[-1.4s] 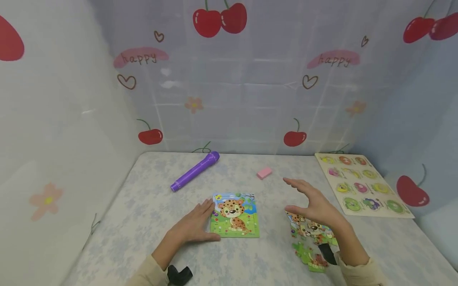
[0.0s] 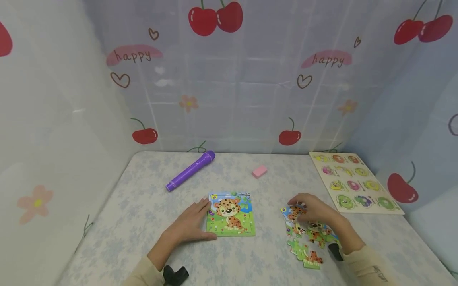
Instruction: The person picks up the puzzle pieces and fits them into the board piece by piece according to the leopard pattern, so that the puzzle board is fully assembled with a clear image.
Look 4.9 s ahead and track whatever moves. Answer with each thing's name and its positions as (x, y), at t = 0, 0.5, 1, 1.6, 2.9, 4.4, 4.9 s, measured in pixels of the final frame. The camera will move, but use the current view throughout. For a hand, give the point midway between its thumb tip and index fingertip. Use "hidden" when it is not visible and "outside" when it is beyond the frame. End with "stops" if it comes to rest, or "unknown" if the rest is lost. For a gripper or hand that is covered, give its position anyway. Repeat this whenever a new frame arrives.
blue corner puzzle piece with yellow spot and leopard ear: (288, 211) (287, 212) (288, 210) (286, 210) (262, 205) (217, 199) (216, 199)
right hand: (294, 211) (290, 214) (290, 211) (288, 210) (264, 206) (222, 202) (221, 202)

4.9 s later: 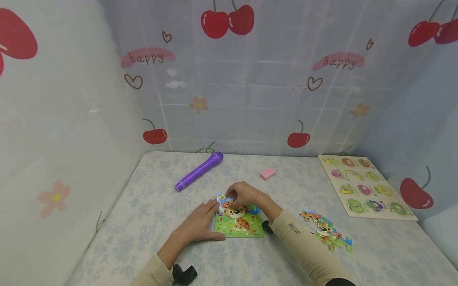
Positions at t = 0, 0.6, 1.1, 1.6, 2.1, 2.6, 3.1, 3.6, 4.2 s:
puzzle piece with spotted leopard forehead: (309, 215) (309, 215) (309, 215) (309, 215) (309, 215) (309, 215) (309, 215) (307, 215) (293, 210)
right hand: (230, 203) (246, 204) (272, 211) (299, 211) (313, 217) (314, 219) (314, 218) (312, 218) (299, 212)

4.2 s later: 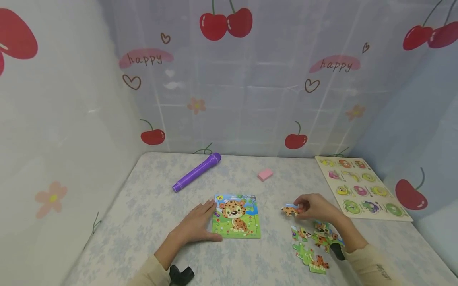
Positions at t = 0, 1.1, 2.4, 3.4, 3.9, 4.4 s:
puzzle piece with spotted leopard forehead: (291, 211) (242, 204) (234, 203) stops
right hand: (296, 212) (247, 205) (239, 204) (240, 202) (257, 206) (298, 208)

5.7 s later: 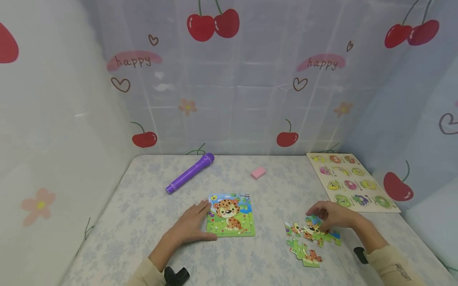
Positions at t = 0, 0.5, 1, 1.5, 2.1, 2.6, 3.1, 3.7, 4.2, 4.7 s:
blue corner puzzle piece with green tree: (313, 220) (315, 216) (317, 216) (317, 217) (317, 216) (306, 210) (280, 205) (251, 203) (244, 201) (242, 201)
puzzle piece with leopard face: (313, 228) (308, 224) (307, 223) (307, 223) (306, 223) (297, 221) (296, 222) hidden hidden hidden
right hand: (314, 222) (315, 218) (317, 221) (317, 222) (317, 220) (305, 213) (280, 207) (253, 205) (245, 203) (242, 204)

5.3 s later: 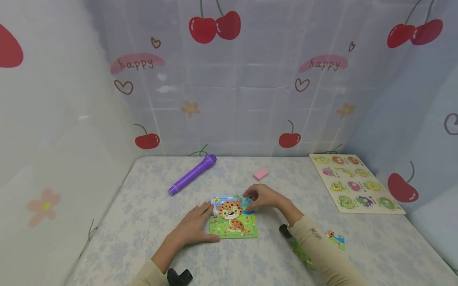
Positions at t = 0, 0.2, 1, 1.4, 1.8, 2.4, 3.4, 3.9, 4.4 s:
right hand: (246, 204) (247, 204) (246, 206) (246, 205) (247, 205) (253, 201) (290, 212) (293, 231) (293, 231)

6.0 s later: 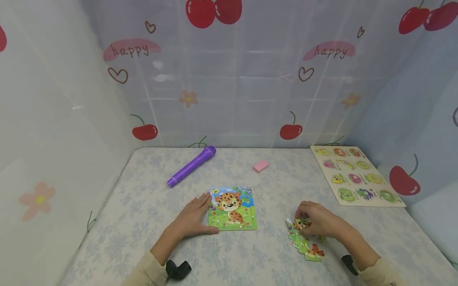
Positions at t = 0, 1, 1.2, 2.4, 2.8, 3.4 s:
green edge puzzle piece with leopard cheek: (295, 225) (294, 228) (294, 228) (294, 230) (293, 215) (288, 209)
right hand: (299, 227) (300, 229) (298, 232) (298, 234) (299, 218) (293, 211)

